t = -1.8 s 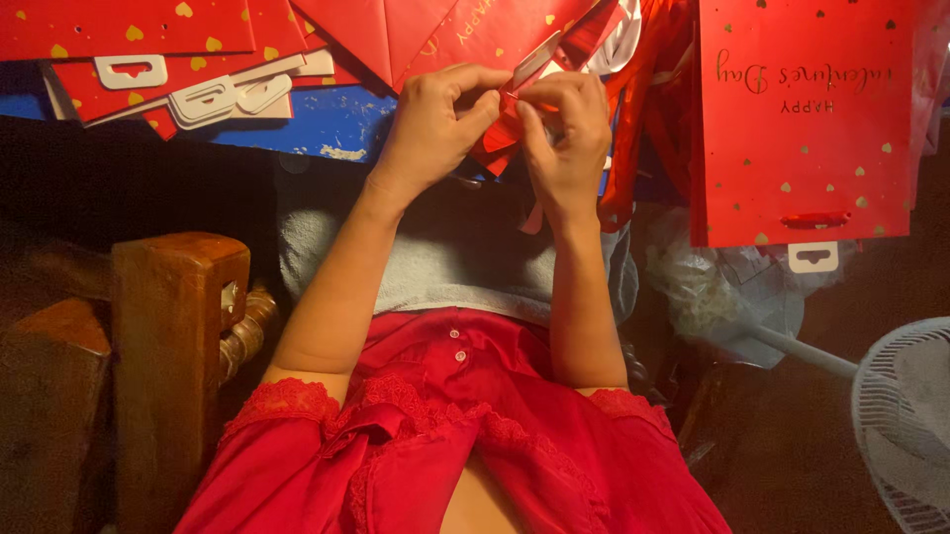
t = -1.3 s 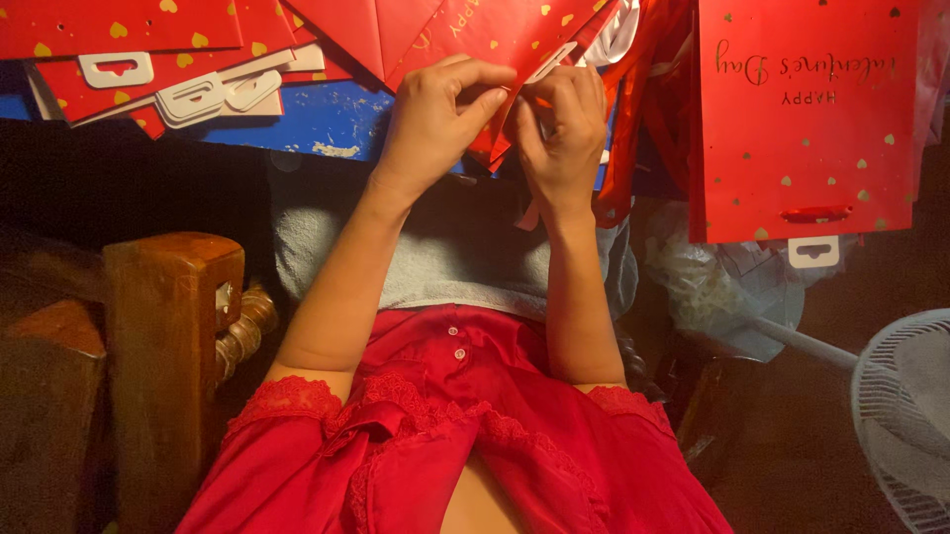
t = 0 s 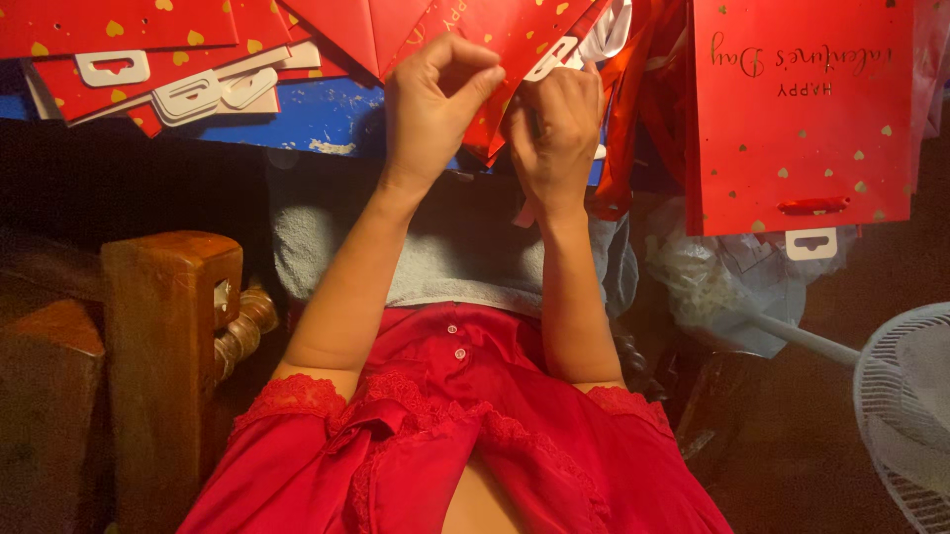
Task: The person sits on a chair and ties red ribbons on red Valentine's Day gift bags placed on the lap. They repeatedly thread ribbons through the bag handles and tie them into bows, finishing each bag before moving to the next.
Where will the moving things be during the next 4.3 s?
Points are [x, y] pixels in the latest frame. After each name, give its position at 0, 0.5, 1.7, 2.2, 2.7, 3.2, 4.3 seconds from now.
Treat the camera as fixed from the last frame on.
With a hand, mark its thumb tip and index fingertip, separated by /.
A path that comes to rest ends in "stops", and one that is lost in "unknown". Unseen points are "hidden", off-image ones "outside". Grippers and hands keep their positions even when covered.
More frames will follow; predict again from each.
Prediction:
red satin ribbon: [463, 74] [476, 83] [450, 61] [448, 66] [454, 85] [458, 75] [377, 31]
left hand: [497, 67]/[489, 56] [492, 88]/[494, 49] [473, 43]/[467, 32] [483, 58]/[475, 57] [494, 68]/[480, 63] [491, 63]/[474, 49] [332, 3]/outside

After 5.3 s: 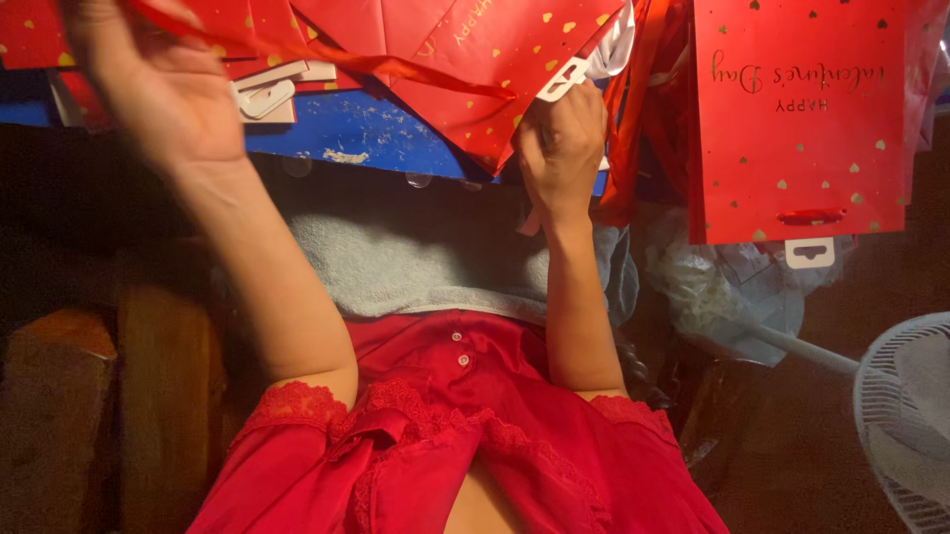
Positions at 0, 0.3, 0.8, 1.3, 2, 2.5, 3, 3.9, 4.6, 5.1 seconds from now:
red Valentine's gift bag: [478, 52] [484, 51] [471, 60] [471, 55] [470, 63] [469, 59] [469, 57] [483, 60] [488, 62] [493, 68]
red satin ribbon: [327, 56] [444, 84] [497, 108] [500, 108] [497, 111] [491, 100] [500, 104] [477, 64] [485, 70] [498, 71]
left hand: outside [456, 6]/[458, 3] [531, 45]/[527, 39] [532, 48]/[533, 16] [530, 75]/[531, 49] [522, 62]/[525, 36] [533, 95]/[550, 62] [471, 3]/outside [473, 6]/outside [491, 30]/[507, 4]
right hand: [530, 112]/[533, 88] [560, 93]/[585, 46] [535, 103]/[579, 42] [533, 125]/[549, 60] [555, 92]/[557, 80] [556, 85]/[560, 62] [576, 82]/[579, 64] [563, 99]/[568, 74] [622, 102]/[609, 80] [654, 107]/[634, 104]

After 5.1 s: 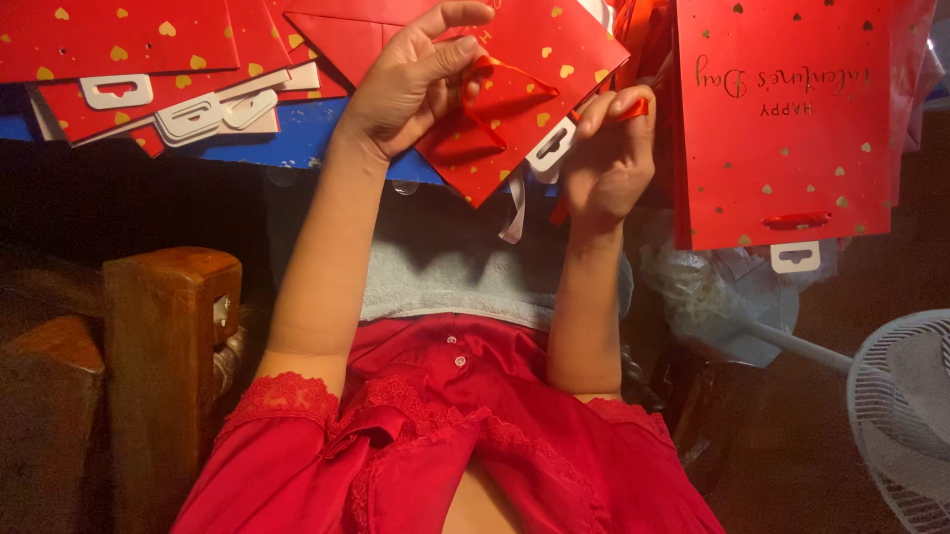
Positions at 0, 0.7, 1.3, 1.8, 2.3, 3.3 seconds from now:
red Valentine's gift bag: [478, 71] [472, 66] [469, 67] [469, 67] [469, 66] [439, 31]
red satin ribbon: [482, 74] [473, 76] [499, 91] [510, 94] [514, 97] [486, 133]
left hand: [474, 34]/[491, 7] [472, 40]/[487, 6] [495, 82]/[507, 30] [495, 86]/[505, 35] [496, 73]/[509, 28] [453, 115]/[463, 59]
right hand: [640, 108]/[620, 105] [540, 108]/[548, 89] [532, 107]/[562, 65] [515, 122]/[529, 97] [519, 115]/[533, 101] [514, 147]/[546, 87]

